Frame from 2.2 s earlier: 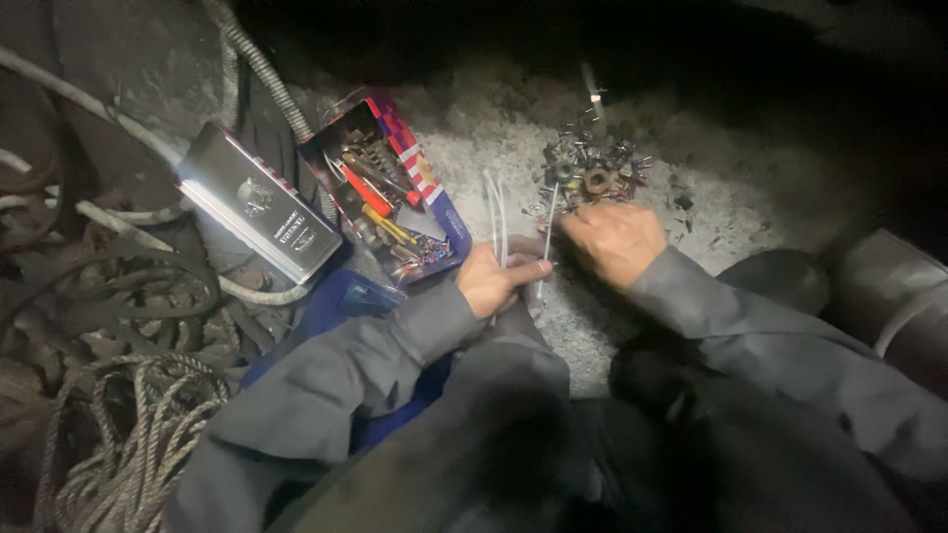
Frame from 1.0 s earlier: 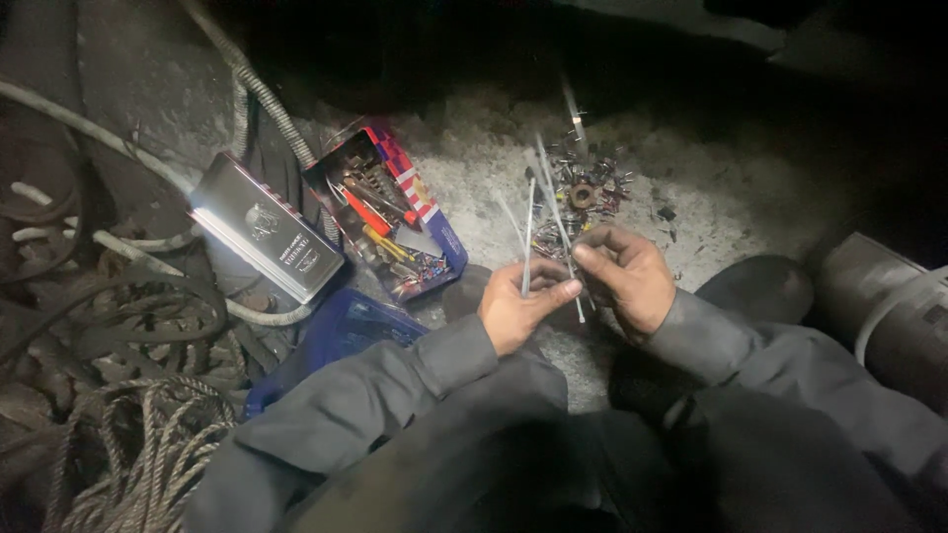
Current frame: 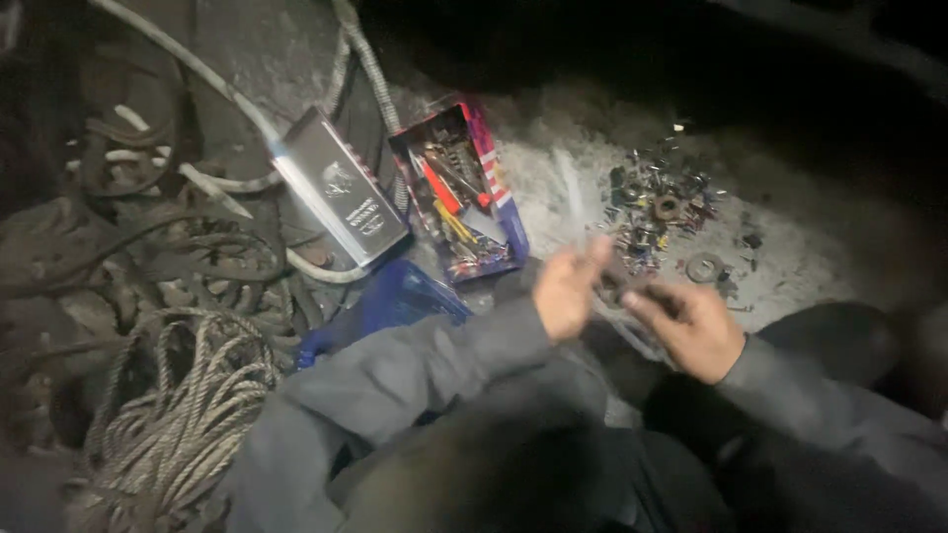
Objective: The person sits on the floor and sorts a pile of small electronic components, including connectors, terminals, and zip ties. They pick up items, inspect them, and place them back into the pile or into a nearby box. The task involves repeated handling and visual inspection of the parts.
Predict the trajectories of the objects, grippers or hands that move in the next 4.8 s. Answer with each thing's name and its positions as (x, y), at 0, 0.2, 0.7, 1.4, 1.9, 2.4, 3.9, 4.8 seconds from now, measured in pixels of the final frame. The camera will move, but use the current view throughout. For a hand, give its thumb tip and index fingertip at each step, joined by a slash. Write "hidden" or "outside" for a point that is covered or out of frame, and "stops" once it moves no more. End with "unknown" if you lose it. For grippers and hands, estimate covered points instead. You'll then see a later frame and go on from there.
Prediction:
bunch of white zip ties: (581, 222) (437, 148) (453, 161) (622, 214) (542, 155) (523, 115) (618, 195) (669, 225)
left hand: (603, 228)/(608, 245) (504, 195)/(497, 183) (476, 182)/(489, 209) (638, 259)/(633, 250) (587, 175)/(573, 183) (570, 121)/(551, 129) (619, 235)/(626, 267) (629, 292)/(638, 279)
right hand: (633, 306)/(633, 295) (665, 254)/(669, 243) (667, 253)/(673, 253) (671, 262)/(674, 253) (687, 251)/(693, 239) (693, 261)/(700, 250) (756, 167)/(783, 148) (625, 263)/(628, 248)

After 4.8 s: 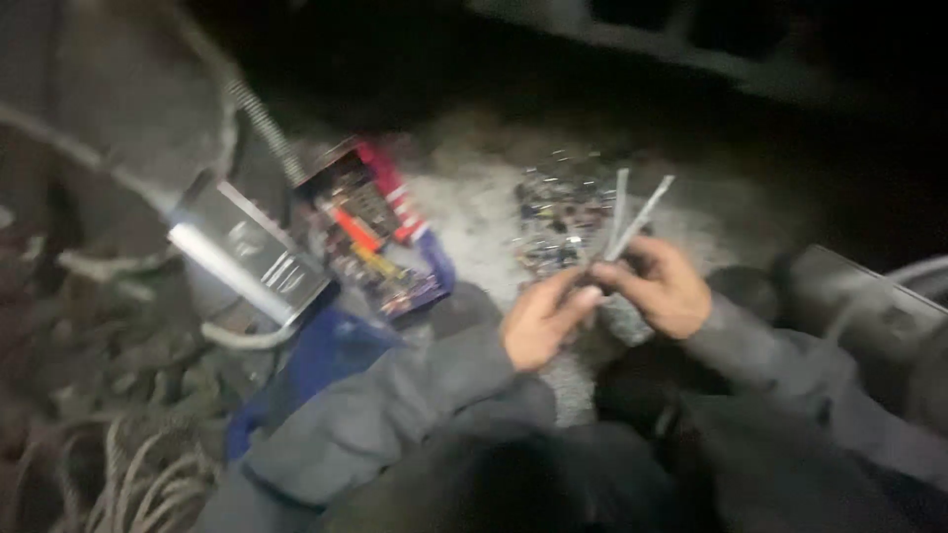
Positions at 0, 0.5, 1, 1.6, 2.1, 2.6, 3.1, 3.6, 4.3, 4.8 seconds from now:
bunch of white zip ties: (625, 234) (737, 252) outside hidden hidden (812, 147) hidden hidden (869, 169) (869, 169)
left hand: (598, 297)/(604, 286) (529, 357)/(534, 346) (581, 308)/(582, 300) (633, 171)/(627, 147) (678, 127)/(656, 119) (641, 177)/(638, 179) (660, 211)/(650, 205) (746, 196)/(721, 174) (634, 152)/(627, 134) (626, 148)/(613, 139)
right hand: (591, 271)/(592, 258) (647, 301)/(644, 298) outside (809, 178)/(804, 195) (815, 185)/(810, 200) (794, 210)/(795, 204) (780, 210)/(803, 207) (779, 188)/(807, 189) (736, 237)/(721, 255) (729, 231)/(715, 247)

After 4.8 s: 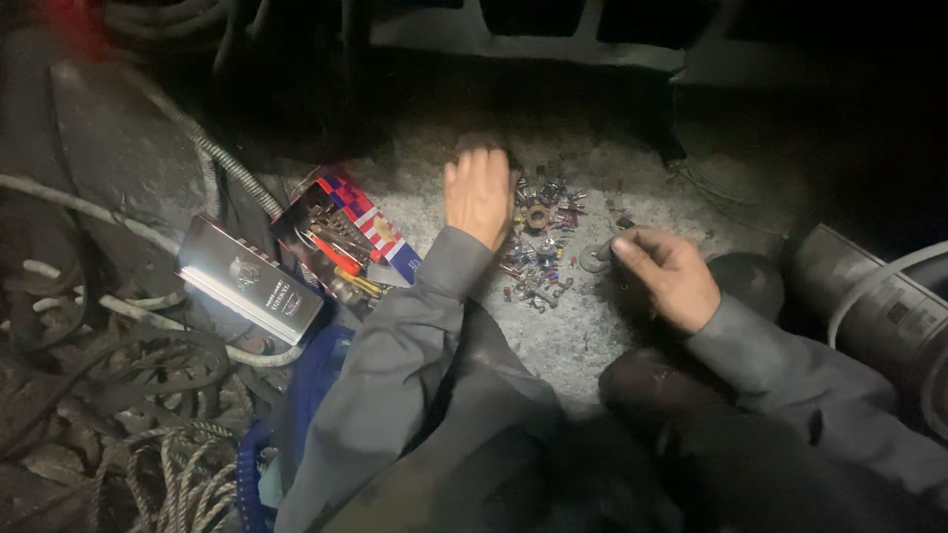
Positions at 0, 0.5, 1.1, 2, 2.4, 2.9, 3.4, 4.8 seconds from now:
left hand: (517, 173)/(502, 167) (585, 240)/(588, 227) (546, 163)/(544, 161) (555, 187)/(545, 179) (559, 179)/(546, 173) (573, 217)/(558, 189) (584, 224)/(587, 213) (594, 232)/(593, 229)
right hand: (620, 248)/(615, 261) (617, 226)/(596, 258) (617, 220)/(608, 260) (621, 224)/(611, 244) (611, 231)/(603, 248) (611, 234)/(602, 250) (613, 264)/(600, 276) (655, 259)/(645, 277)

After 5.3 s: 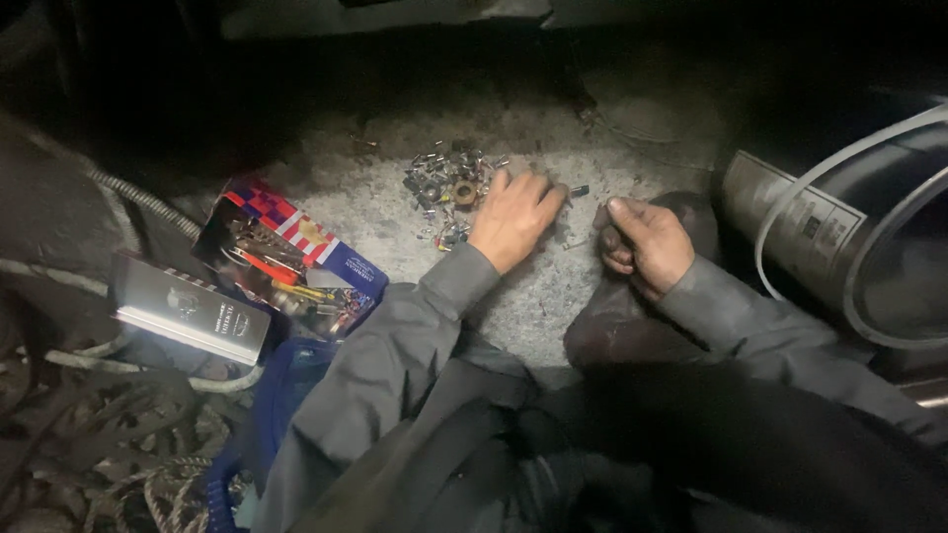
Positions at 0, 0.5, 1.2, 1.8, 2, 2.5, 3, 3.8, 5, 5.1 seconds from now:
left hand: (553, 198)/(558, 193) (559, 187)/(551, 188) (555, 212)/(539, 185) (559, 229)/(556, 218) (566, 220)/(565, 213) (583, 219)/(592, 210) (598, 230)/(595, 215) (539, 247)/(540, 230) (519, 231)/(513, 228) (543, 244)/(535, 236)
right hand: (615, 200)/(602, 217) (623, 190)/(615, 212) (617, 196)/(610, 219) (678, 188)/(672, 249) (658, 198)/(645, 209) (682, 179)/(659, 219) (633, 191)/(618, 221) (629, 189)/(633, 212) (585, 221)/(579, 227) (580, 221)/(571, 249)

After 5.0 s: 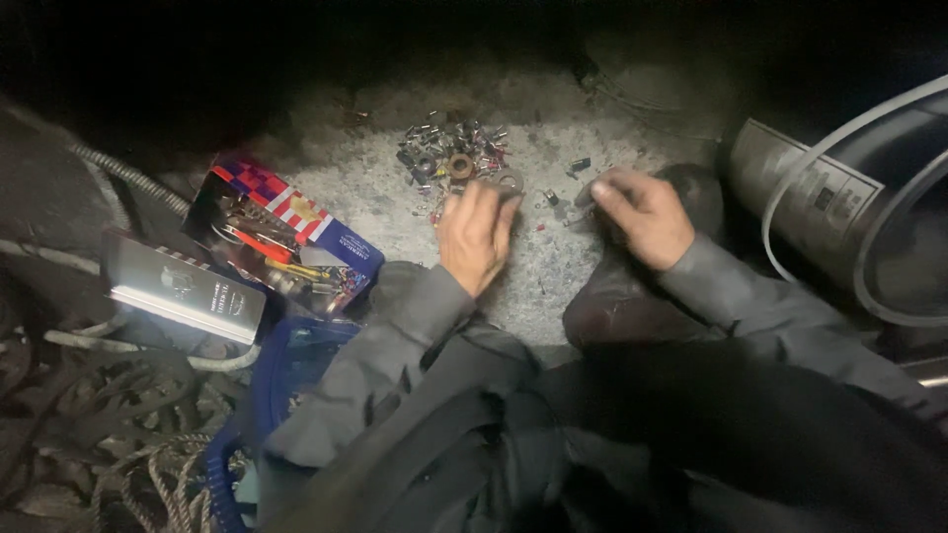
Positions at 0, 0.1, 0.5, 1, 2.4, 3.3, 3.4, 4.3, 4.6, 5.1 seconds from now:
left hand: (521, 204)/(515, 201) (546, 219)/(538, 210) (525, 238)/(522, 225) (548, 215)/(543, 203) (510, 224)/(526, 205) (523, 216)/(526, 214) (536, 221)/(526, 213) (338, 290)/(343, 280) (291, 285)/(307, 276) (304, 281)/(298, 278)
right hand: (591, 194)/(584, 200) (586, 193)/(576, 223) (624, 159)/(606, 180) (662, 137)/(651, 154) (639, 148)/(637, 175) (631, 162)/(628, 189) (620, 167)/(622, 186) (660, 170)/(655, 167) (668, 153)/(665, 156) (674, 144)/(658, 151)

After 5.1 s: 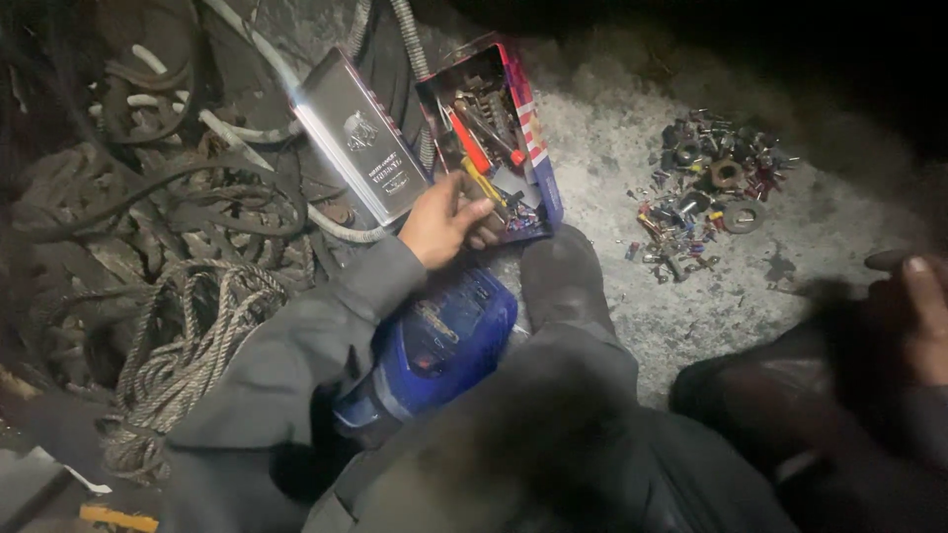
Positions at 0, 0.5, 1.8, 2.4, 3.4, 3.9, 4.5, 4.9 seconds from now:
left hand: (485, 204)/(478, 199) (483, 207)/(488, 211) (570, 217)/(581, 190) (467, 125)/(461, 113) (635, 112)/(661, 75) (711, 143)/(734, 110) (707, 158)/(722, 137) (648, 147)/(689, 111)
right hand: (914, 267)/(882, 265) (914, 269)/(886, 266) (859, 286)/(850, 271) (862, 290)/(849, 280) (845, 310)/(820, 306) (834, 303)/(813, 295) (857, 298)/(824, 293) (864, 301)/(832, 294)

